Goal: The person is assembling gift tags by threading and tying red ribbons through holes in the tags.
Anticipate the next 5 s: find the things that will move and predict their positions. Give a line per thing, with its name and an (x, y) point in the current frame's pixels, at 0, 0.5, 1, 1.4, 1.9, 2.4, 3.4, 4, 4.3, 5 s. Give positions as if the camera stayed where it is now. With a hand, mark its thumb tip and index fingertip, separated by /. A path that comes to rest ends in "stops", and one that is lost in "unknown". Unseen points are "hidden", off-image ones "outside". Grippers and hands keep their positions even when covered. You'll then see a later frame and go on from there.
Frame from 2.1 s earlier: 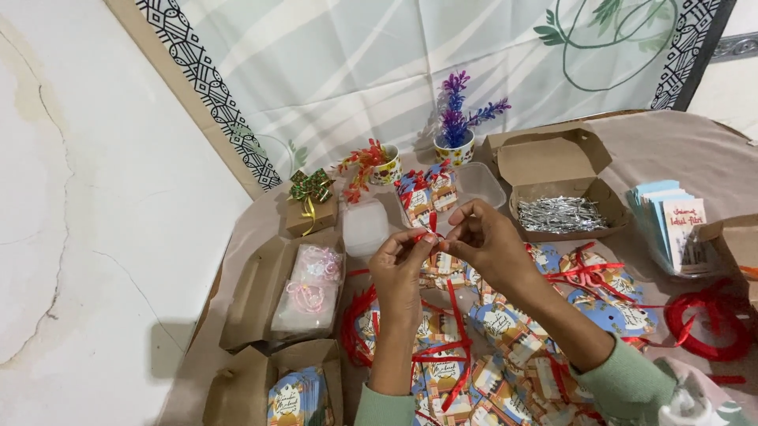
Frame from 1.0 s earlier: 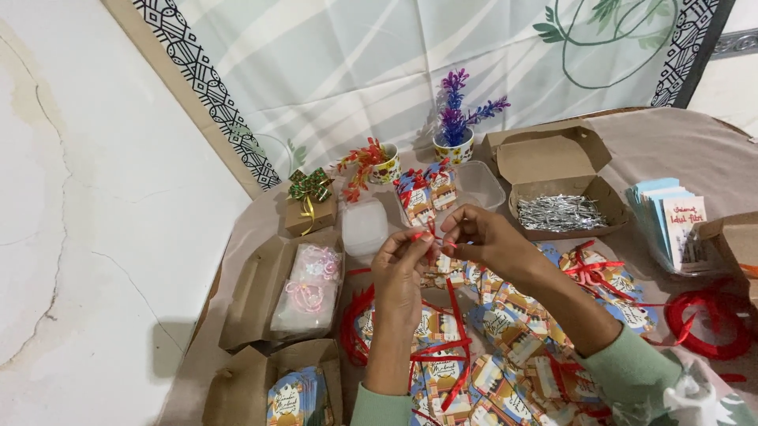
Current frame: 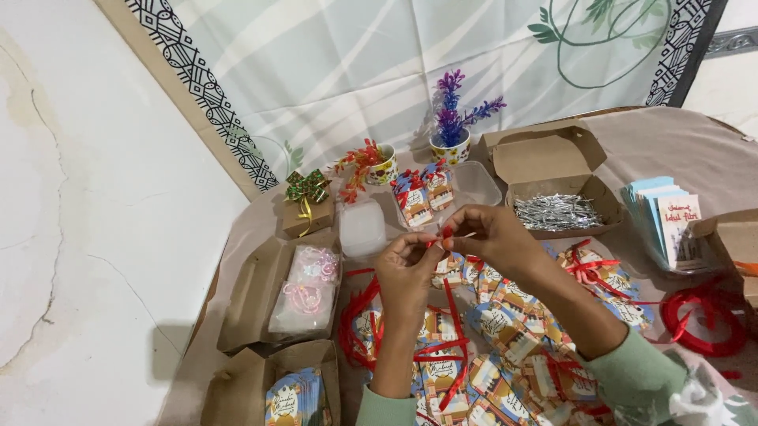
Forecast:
left hand: (447, 244)/(437, 238) (444, 244)/(440, 236) (442, 245)/(437, 235) (442, 245)/(437, 235) (447, 248)/(440, 239) (445, 249)/(438, 240) (443, 245)/(426, 222) (439, 240)/(424, 225) (442, 240)/(425, 223) (446, 243)/(429, 219)
right hand: (445, 248)/(445, 238) (447, 241)/(444, 234) (447, 243)/(442, 229) (445, 239)/(442, 225) (448, 241)/(440, 222) (449, 239)/(443, 217) (447, 231)/(454, 202) (445, 231)/(448, 203) (448, 227)/(453, 201) (448, 225)/(453, 201)

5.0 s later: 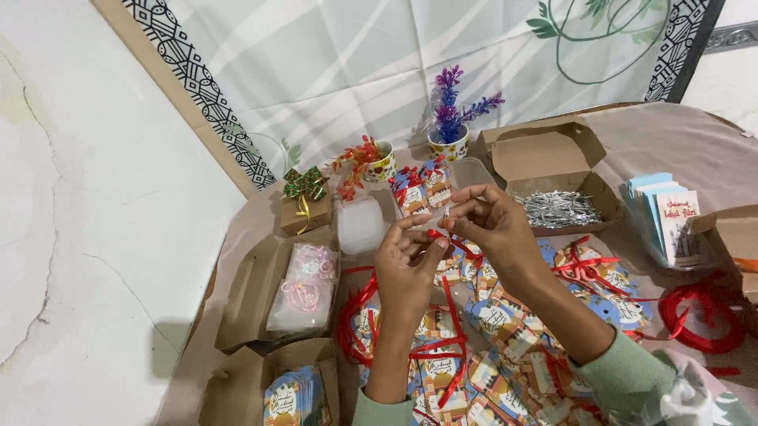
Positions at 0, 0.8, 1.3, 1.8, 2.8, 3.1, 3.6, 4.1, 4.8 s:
red ribbon bow: (439, 237) (434, 235) (435, 230) (436, 230) (433, 238) (455, 241) (439, 237) (457, 226) (449, 235)
silver twist tie: (445, 214) (436, 220) hidden hidden (439, 220) (454, 228) (441, 221) (446, 225) (452, 230)
left hand: (445, 242)/(427, 218) (441, 241)/(421, 217) (438, 240)/(418, 217) (436, 234)/(413, 214) (441, 244)/(416, 223) (450, 246)/(428, 224) (438, 242)/(417, 224) (436, 267)/(424, 248) (431, 264)/(394, 254)
right hand: (447, 224)/(452, 200) (442, 228)/(447, 201) (439, 232)/(441, 211) (439, 227)/(444, 207) (439, 233)/(434, 234) (452, 222)/(449, 234) (441, 229)/(437, 231) (464, 216)/(457, 218) (453, 221)/(449, 227)

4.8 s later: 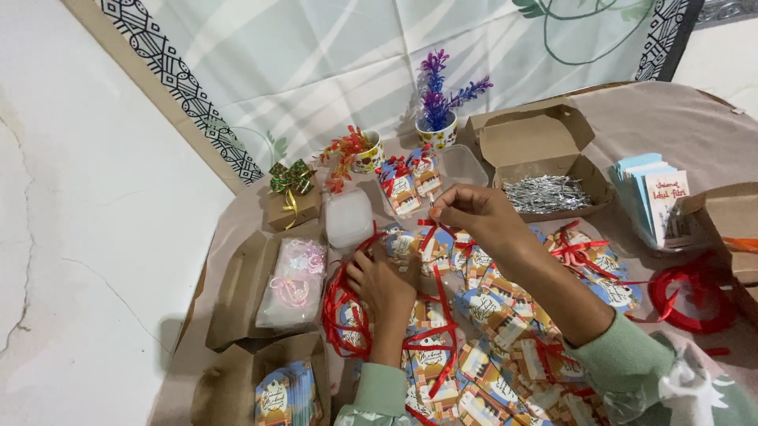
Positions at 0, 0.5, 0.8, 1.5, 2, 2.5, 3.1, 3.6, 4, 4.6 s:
red ribbon bow: (431, 226) (431, 227) (432, 227) (437, 228) (424, 242) (427, 237) (431, 229) (418, 225) (421, 220) (420, 219)
silver twist tie: (435, 221) (435, 222) hidden hidden hidden hidden hidden (414, 217) hidden hidden
blue and brown gift tag: (402, 248) (402, 250) (399, 248) (401, 217) (400, 220) (409, 217) (417, 222) (413, 230) (420, 237) (424, 241)
left hand: (418, 256)/(381, 248) (421, 258)/(380, 245) (416, 259)/(380, 243) (392, 220)/(393, 209) (395, 218)/(393, 210) (408, 226)/(407, 208) (415, 231)/(420, 210) (395, 227)/(401, 212) (403, 226)/(411, 211) (426, 230)/(420, 215)
right hand: (435, 212)/(431, 219) (434, 212)/(431, 219) (436, 212)/(432, 218) (429, 216)/(419, 217) (424, 232)/(415, 234) (422, 229)/(417, 230) (427, 224)/(423, 218) (426, 233)/(416, 217) (423, 231)/(416, 217) (428, 224)/(422, 203)

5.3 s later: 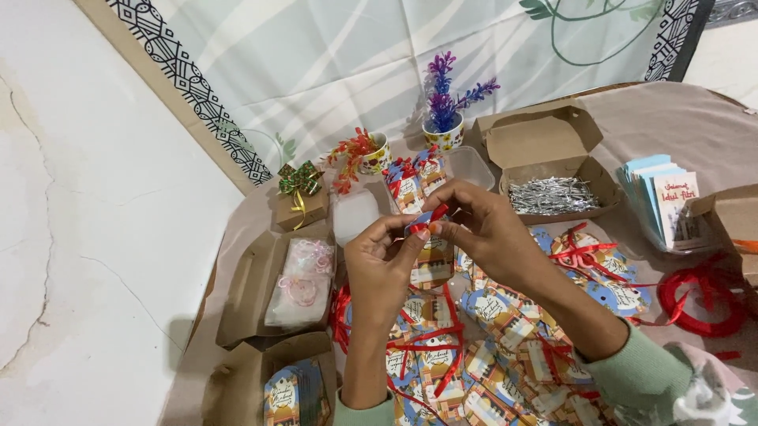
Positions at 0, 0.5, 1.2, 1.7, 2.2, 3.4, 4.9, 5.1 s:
left hand: (425, 235)/(420, 221) (428, 234)/(422, 220) (429, 234)/(426, 219) (429, 233)/(427, 221) (435, 236)/(430, 219) (430, 235)/(418, 216) (436, 243)/(427, 225) (443, 245)/(437, 224)

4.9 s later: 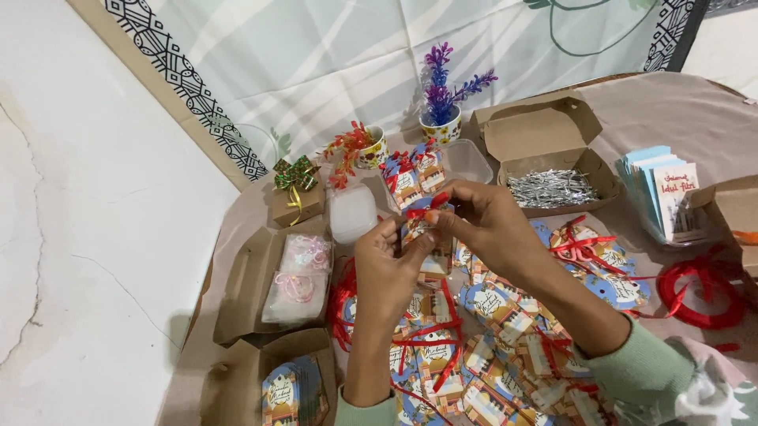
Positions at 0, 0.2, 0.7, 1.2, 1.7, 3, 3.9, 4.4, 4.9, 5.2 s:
red ribbon bow: (426, 208) (429, 207) (431, 205) (412, 198) (422, 187) (434, 152) (424, 155) stops
blue and brown gift tag: (430, 238) (433, 239) (433, 235) (414, 224) (425, 214) (437, 170) (430, 172) stops
left hand: (434, 237)/(424, 219) (441, 239)/(434, 217) (439, 232)/(438, 237) (422, 224)/(413, 228) (379, 220)/(377, 220) (400, 238)/(413, 239) (403, 239)/(414, 240) (402, 239)/(411, 237) (401, 238)/(412, 238) (402, 239)/(414, 242)
right hand: (430, 222)/(422, 216) (434, 214)/(427, 214) (433, 210)/(429, 206) (429, 237)/(425, 230) (449, 219)/(445, 215) (457, 168)/(454, 164) (442, 165)/(445, 168) (440, 164)/(447, 169) (525, 161)/(529, 163) (544, 183)/(546, 182)

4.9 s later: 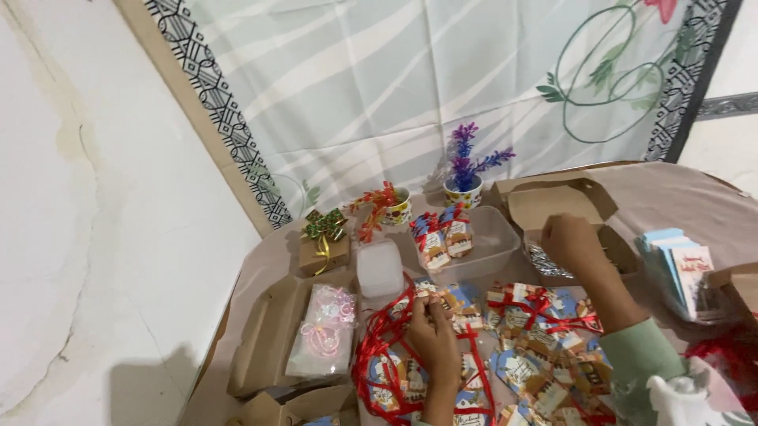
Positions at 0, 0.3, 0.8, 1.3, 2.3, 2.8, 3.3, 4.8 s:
blue and brown gift tag: (465, 305) (465, 305) (465, 305) (465, 305) (458, 308) (469, 323) (502, 377) (503, 378)
red ribbon bow: hidden hidden (504, 307) (504, 307) (504, 307) (504, 307) (492, 310) (491, 292)
left hand: (434, 299)/(443, 299) (435, 300)/(445, 304) (436, 301)/(447, 307) (441, 304)/(444, 301) (456, 319)/(437, 300) (472, 316)/(468, 289) (490, 341)/(488, 334) (483, 350)/(495, 345)
right hand: (548, 234)/(552, 236) (565, 256)/(566, 255) (562, 250)/(561, 253) (565, 232)/(559, 225) (551, 222)/(551, 215) (521, 279)/(514, 280) (507, 303)/(503, 296) (504, 286)/(500, 290)

